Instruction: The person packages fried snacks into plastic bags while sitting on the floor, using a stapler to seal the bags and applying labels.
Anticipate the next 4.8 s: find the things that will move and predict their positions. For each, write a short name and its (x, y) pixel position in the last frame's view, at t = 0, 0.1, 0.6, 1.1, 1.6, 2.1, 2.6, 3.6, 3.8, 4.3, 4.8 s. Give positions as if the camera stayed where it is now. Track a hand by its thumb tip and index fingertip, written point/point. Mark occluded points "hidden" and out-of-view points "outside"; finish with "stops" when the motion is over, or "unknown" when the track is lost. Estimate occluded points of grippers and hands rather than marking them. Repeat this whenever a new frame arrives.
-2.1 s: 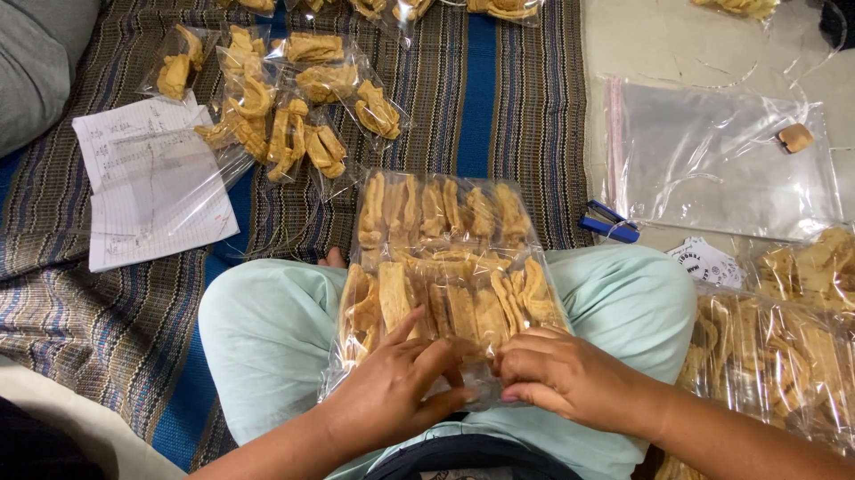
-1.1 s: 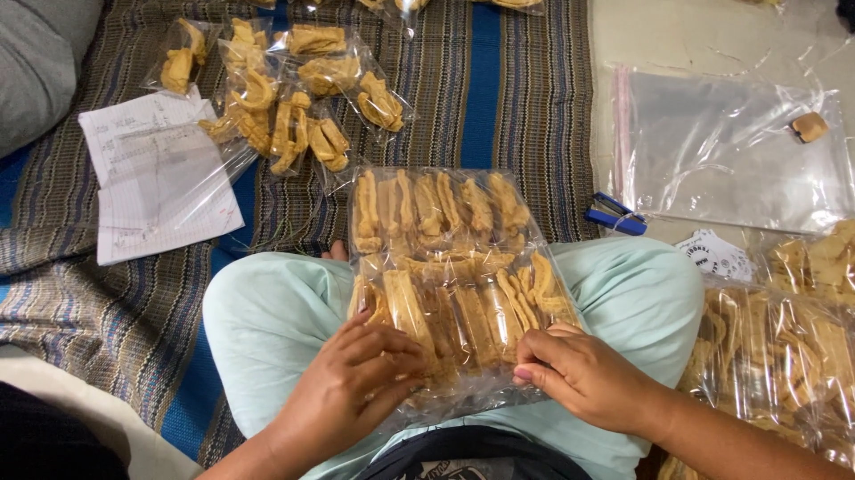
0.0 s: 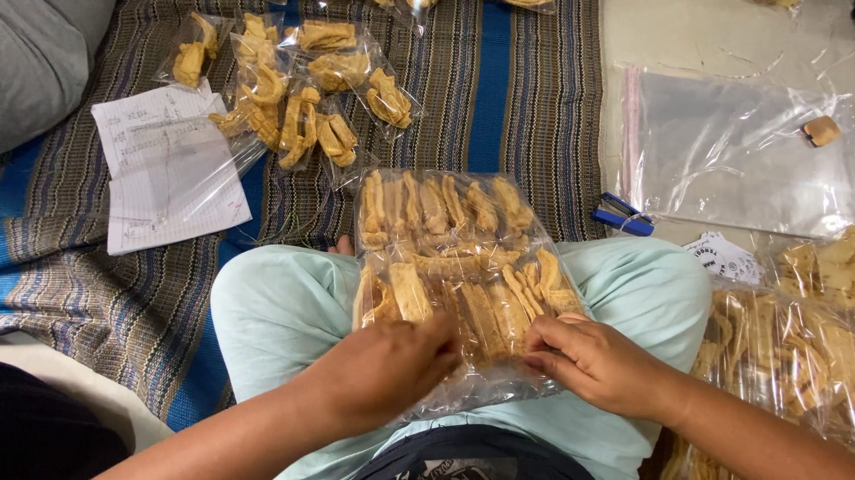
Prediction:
left hand: (449, 353)/(444, 345) (433, 331)/(439, 324) (345, 390)/(347, 395) (314, 404)/(323, 425) (414, 433)/(412, 419) (408, 440)/(404, 390) unknown
right hand: (528, 359)/(535, 364) (531, 359)/(535, 363) (530, 357)/(534, 367) (533, 353)/(537, 362) (532, 367)/(539, 372) (532, 368)/(535, 374) (533, 363)/(535, 366) (559, 340)/(554, 354) stops

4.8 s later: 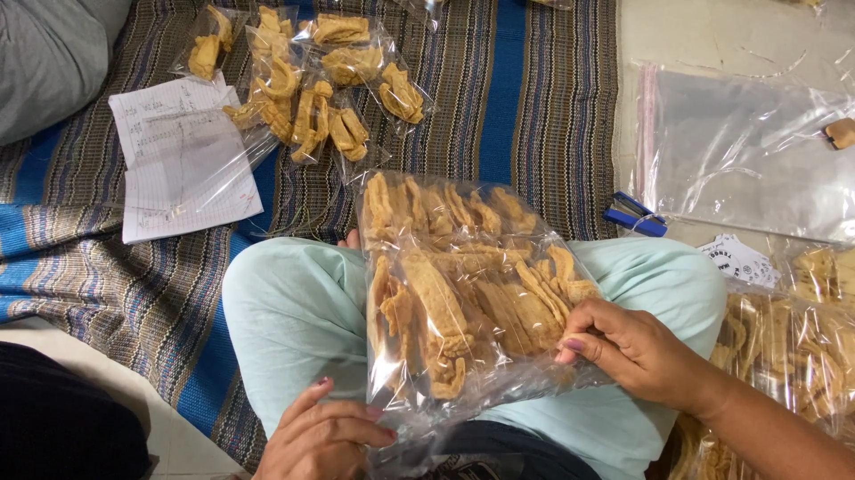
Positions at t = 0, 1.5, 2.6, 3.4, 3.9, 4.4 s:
large clear labeled bag of fried snacks: (472, 293) (457, 273) (453, 277) (458, 283) (458, 288) (456, 281)
left hand: (367, 461)/(369, 462) (332, 395)/(338, 415) (335, 397)/(342, 411) (349, 395)/(342, 384) (357, 383)/(379, 369) (469, 452)/(463, 359)
right hand: (573, 341)/(565, 354) (502, 377)/(512, 377) (510, 407)/(504, 389) (538, 414)/(539, 371) (543, 412)/(538, 355) (531, 403)/(522, 323)

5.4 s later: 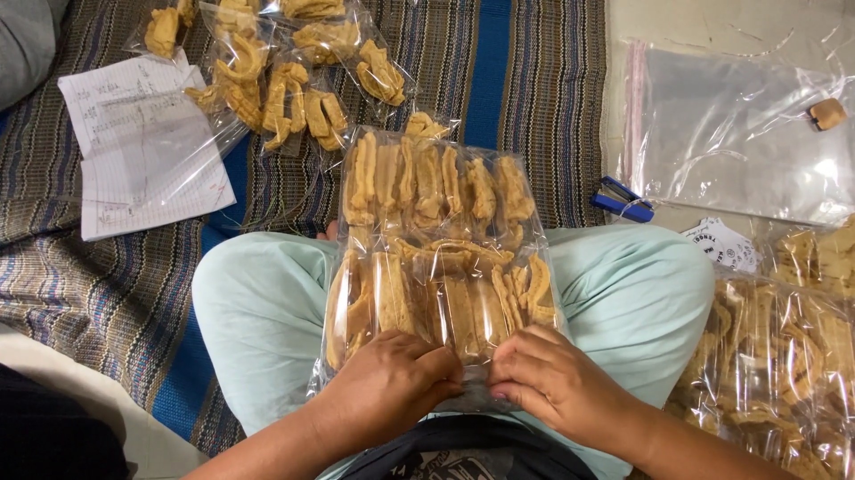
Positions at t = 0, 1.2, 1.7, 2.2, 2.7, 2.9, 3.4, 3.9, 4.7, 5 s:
large clear labeled bag of fried snacks: (441, 264) (440, 260) (501, 239) (523, 223) (486, 199) (484, 190) (484, 180) (458, 148) (468, 155) (463, 145)
left hand: (463, 382)/(448, 378) (425, 335)/(443, 279) (462, 292)/(469, 196) (448, 294)/(438, 191) (512, 266)/(531, 139) (524, 237)/(528, 153) (511, 217)/(528, 98) (447, 128)/(419, 59) (390, 157)/(365, 181) (400, 137)/(374, 147)
right hand: (493, 390)/(493, 387) (537, 398)/(548, 321) (582, 279)/(542, 195) (601, 263)/(585, 177) (589, 224)/(611, 126) (597, 215)/(614, 133) (676, 118)/(645, 111) (583, 22)/outside (410, 191)/(426, 149) (480, 136)/(501, 89)

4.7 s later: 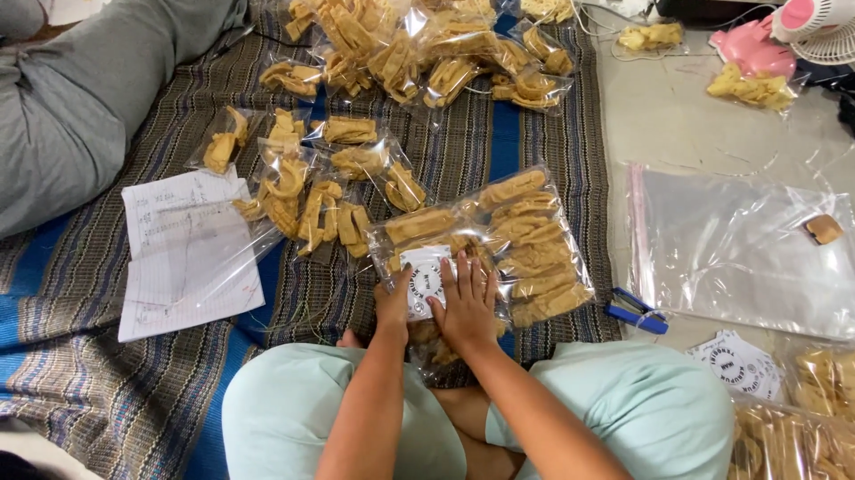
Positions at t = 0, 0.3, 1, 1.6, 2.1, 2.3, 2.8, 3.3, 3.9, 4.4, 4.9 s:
large clear labeled bag of fried snacks: (481, 264) (477, 259) (361, 163) (451, 265) (474, 229) (505, 281) (525, 305) (536, 325) (537, 320) (533, 318) (515, 243)
left hand: (409, 266)/(384, 282) (420, 253)/(394, 257) (283, 239)/(289, 237) (414, 304)/(391, 340) (477, 350)/(399, 316) (504, 381)/(455, 335) (544, 412)/(525, 354) (545, 414)/(534, 362) (544, 406)/(554, 384) (557, 438)/(565, 383) (522, 231)/(488, 139)
right hand: (426, 298)/(442, 259) (493, 258)/(511, 219) (433, 253)/(436, 238) (505, 359)/(526, 329) (536, 389)/(564, 302) (497, 392)/(505, 324) (576, 416)/(588, 367) (623, 443)/(628, 391) (570, 415)/(564, 391) (579, 430)/(572, 389) (661, 340)/(710, 260)

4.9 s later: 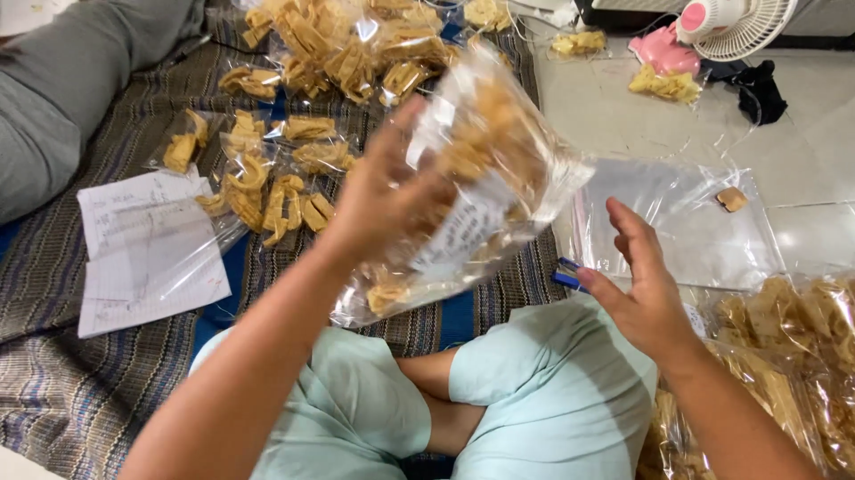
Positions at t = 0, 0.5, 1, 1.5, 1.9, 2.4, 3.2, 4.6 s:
large clear labeled bag of fried snacks: (454, 193) (426, 216) (443, 257) (442, 252) (438, 248) (436, 256) (437, 240) (448, 257)
left hand: (456, 176)/(427, 108) (317, 221)/(332, 221) (452, 272)/(431, 238) (468, 292)/(454, 253) (475, 298)/(468, 259) (447, 284)/(411, 257) (351, 258)/(335, 273) (369, 149)/(378, 128)
right hand: (583, 272)/(616, 203) (524, 213)/(552, 191) (463, 233)/(477, 207) (452, 222)/(466, 195) (481, 200)/(501, 186) (509, 226)/(533, 216) (395, 322)/(388, 269) (525, 371)/(495, 317)

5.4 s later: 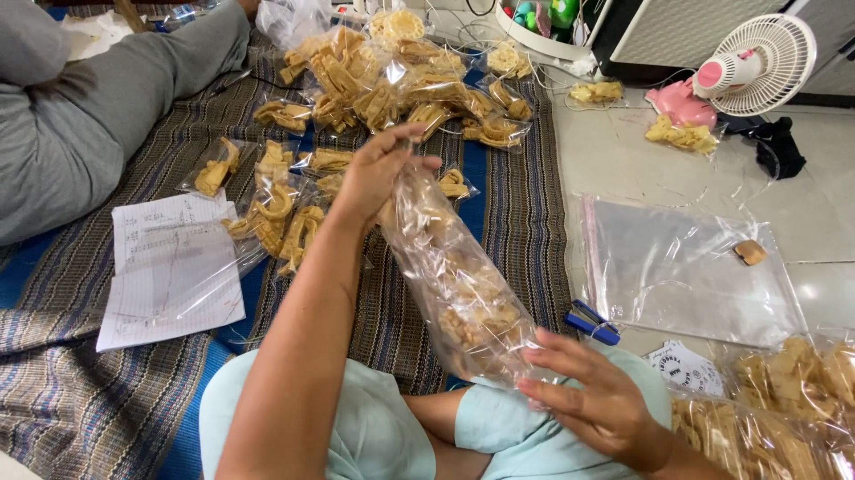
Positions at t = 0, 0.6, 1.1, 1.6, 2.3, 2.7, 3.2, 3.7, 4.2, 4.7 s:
large clear labeled bag of fried snacks: (457, 277) (486, 364) (467, 360) (472, 373) (467, 388) (470, 386) (463, 379) (458, 371) (449, 383) (442, 380)
left hand: (411, 151)/(426, 130) outside/(473, 398) outside/(462, 426) outside/(483, 441) (489, 469)/(487, 439) (481, 458)/(489, 445) (465, 461)/(471, 453) (494, 444)/(446, 375) (478, 406)/(478, 307) (495, 374)/(500, 272)
right hand: (536, 416)/(525, 380) outside/(509, 421) (537, 467)/(515, 436) (541, 477)/(529, 479) (493, 433)/(485, 429) (496, 420)/(488, 422) outside/(483, 463) (497, 416)/(504, 410) (522, 317)/(517, 323) (529, 289)/(530, 292)

